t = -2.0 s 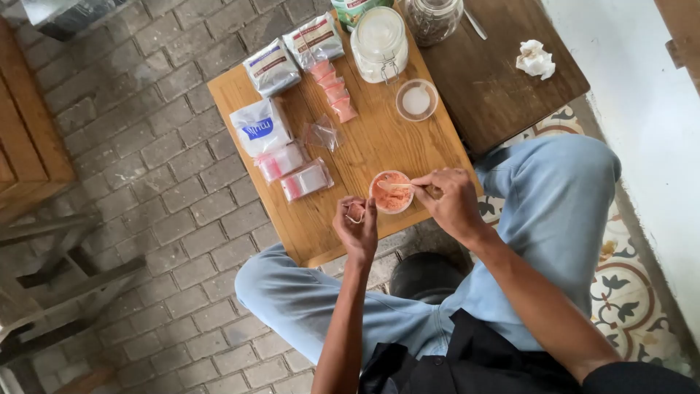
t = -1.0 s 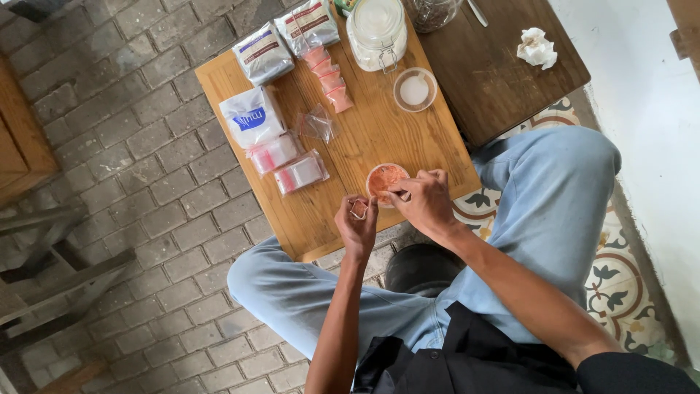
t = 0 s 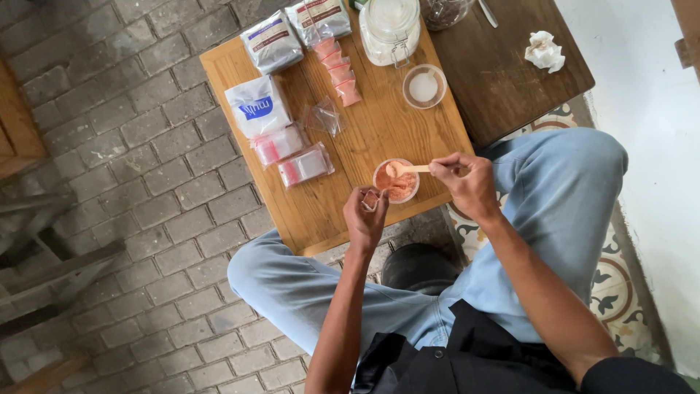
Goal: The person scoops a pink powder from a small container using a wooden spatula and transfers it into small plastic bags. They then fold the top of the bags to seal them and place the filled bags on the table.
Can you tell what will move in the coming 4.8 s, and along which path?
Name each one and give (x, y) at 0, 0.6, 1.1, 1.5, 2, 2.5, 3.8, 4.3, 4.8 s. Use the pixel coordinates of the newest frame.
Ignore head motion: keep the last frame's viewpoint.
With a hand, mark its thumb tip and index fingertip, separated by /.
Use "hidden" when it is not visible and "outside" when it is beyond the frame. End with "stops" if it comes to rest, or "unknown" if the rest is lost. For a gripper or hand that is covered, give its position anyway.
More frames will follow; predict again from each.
small wooden spatula: (413, 169) (395, 190) (390, 196) (390, 205) (403, 181) (401, 183) (413, 176) (397, 196) (387, 200)
small zip bag with pink powder: (370, 201) (373, 202) (374, 204) (375, 206) (346, 198) (363, 202) (367, 200) (375, 204) (373, 204)
left hand: (386, 189)/(378, 194) (389, 194)/(380, 193) (393, 196)/(383, 196) (395, 195)/(384, 197) (357, 181)/(354, 190) (379, 187)/(370, 195) (382, 186)/(375, 192) (394, 199)/(379, 196) (391, 195)/(381, 197)
right hand: (429, 167)/(431, 162) (414, 188)/(417, 179) (408, 197)/(408, 193) (410, 207)/(410, 212) (425, 183)/(426, 184) (405, 186)/(404, 185) (426, 175)/(430, 171) (415, 192)/(418, 186) (408, 202)/(408, 197)

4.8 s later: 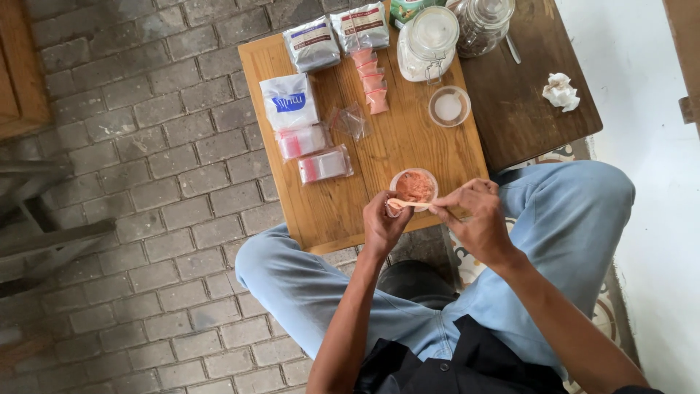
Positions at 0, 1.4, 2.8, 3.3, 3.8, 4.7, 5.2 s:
small wooden spatula: (412, 204) (410, 190) (419, 197) (413, 211) (433, 197) hidden hidden
small zip bag with pink powder: (393, 208) (380, 200) (394, 208) (393, 211) (398, 227) (420, 191) (422, 183)
left hand: (411, 202)/(402, 202) (399, 187)/(389, 197) (415, 202)/(402, 205) (418, 204)/(405, 207) (421, 216)/(409, 226) (445, 187)/(432, 189) (441, 189)/(428, 173)
right hand: (432, 208)/(433, 203) (411, 193)/(413, 191) (436, 196)/(439, 190) (429, 219)/(432, 226) (440, 194)/(442, 194) (449, 185)/(462, 178) (431, 184)/(430, 184)

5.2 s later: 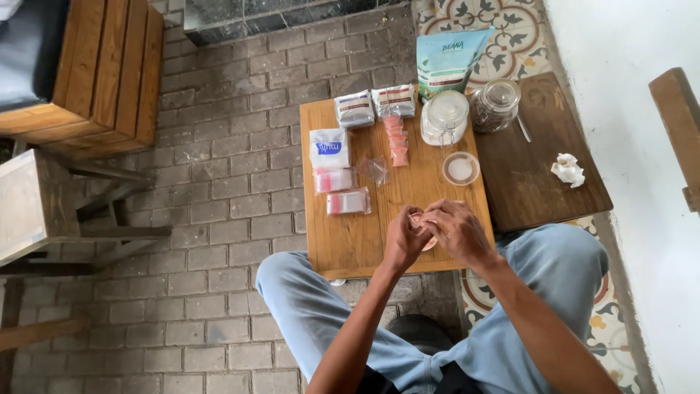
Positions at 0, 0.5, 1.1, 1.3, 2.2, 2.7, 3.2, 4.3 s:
small zip bag with pink powder: (418, 221) (441, 206) (439, 205) (441, 206) (424, 216) (427, 217) (430, 218) (436, 225)
left hand: (435, 229)/(425, 214) (431, 231)/(429, 214) (425, 222)/(421, 229) (411, 217)/(408, 230) (415, 217)/(417, 215) (417, 215)/(417, 216) (418, 216)/(420, 215) (431, 222)/(434, 222)
right hand: (424, 222)/(423, 221) (449, 207)/(449, 206) (449, 207)/(450, 208) (449, 209)/(449, 210) (433, 213)/(435, 215) (435, 215)/(432, 218) (438, 215)/(439, 210) (441, 218)/(448, 210)

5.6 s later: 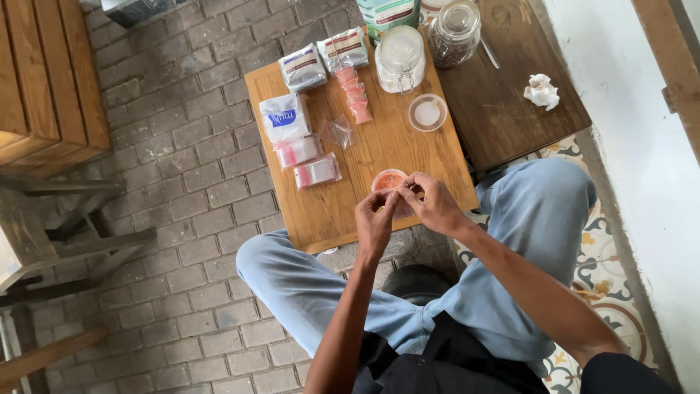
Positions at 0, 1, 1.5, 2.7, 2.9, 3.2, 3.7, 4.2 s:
left hand: (400, 191)/(401, 196) (398, 195)/(400, 194) (403, 194)/(410, 195) (398, 196)/(405, 198) (398, 190)/(403, 190) (390, 193)/(389, 182) (389, 190)/(390, 179) (383, 187)/(387, 179)
right hand: (399, 187)/(399, 193) (405, 191)/(406, 194) (403, 189)/(408, 190) (405, 187)/(406, 188) (408, 187)/(406, 189) (397, 190)/(399, 186) (401, 185)/(401, 179) (402, 184)/(400, 178)

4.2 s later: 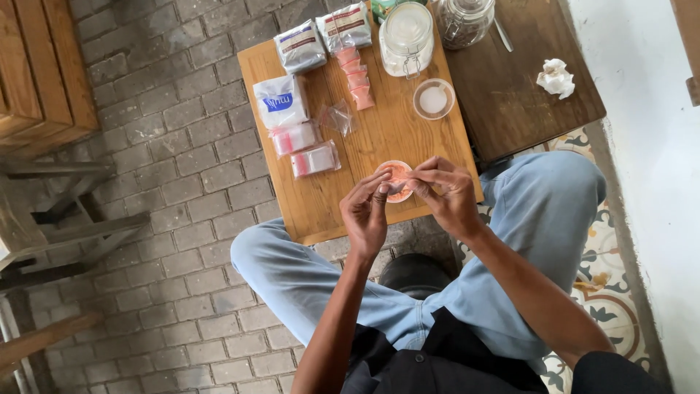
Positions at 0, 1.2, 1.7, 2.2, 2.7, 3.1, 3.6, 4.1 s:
left hand: (387, 184)/(391, 175) (401, 184)/(407, 188) (399, 187)/(403, 180) (399, 185)/(401, 177) (403, 188)/(408, 182) (398, 185)/(404, 182) (398, 183)/(403, 186) (400, 177)/(404, 178)

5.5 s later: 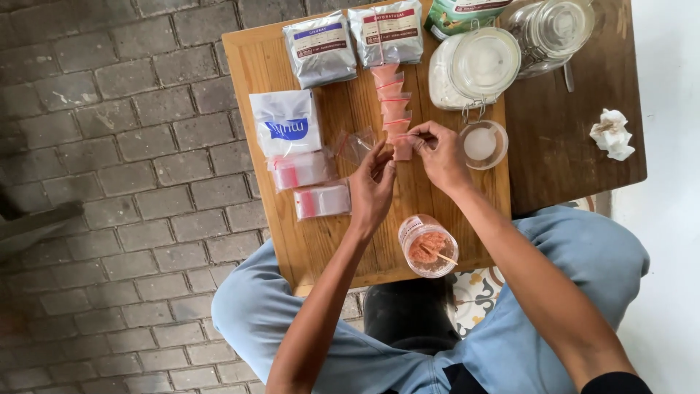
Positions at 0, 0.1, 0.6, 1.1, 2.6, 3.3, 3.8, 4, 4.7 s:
small empty clear zip bag: (361, 147) (361, 147) (361, 147) (361, 147) (444, 260) (449, 241) (457, 260) (454, 266) (447, 270)
left hand: (392, 163)/(383, 138) (392, 166)/(384, 140) (378, 241)/(423, 204) (318, 256)/(354, 221) (441, 276)/(444, 274) (455, 279)/(454, 277) (455, 287)/(457, 279) (457, 296)/(465, 282) (454, 296)/(448, 270)
right hand: (406, 134)/(406, 132) (406, 132)/(406, 129) (442, 266)/(435, 215) (380, 199)/(382, 173) (437, 275)/(440, 266) (441, 273)/(452, 276) (458, 305)/(455, 297) (458, 311)/(455, 293) (463, 287)/(458, 285)

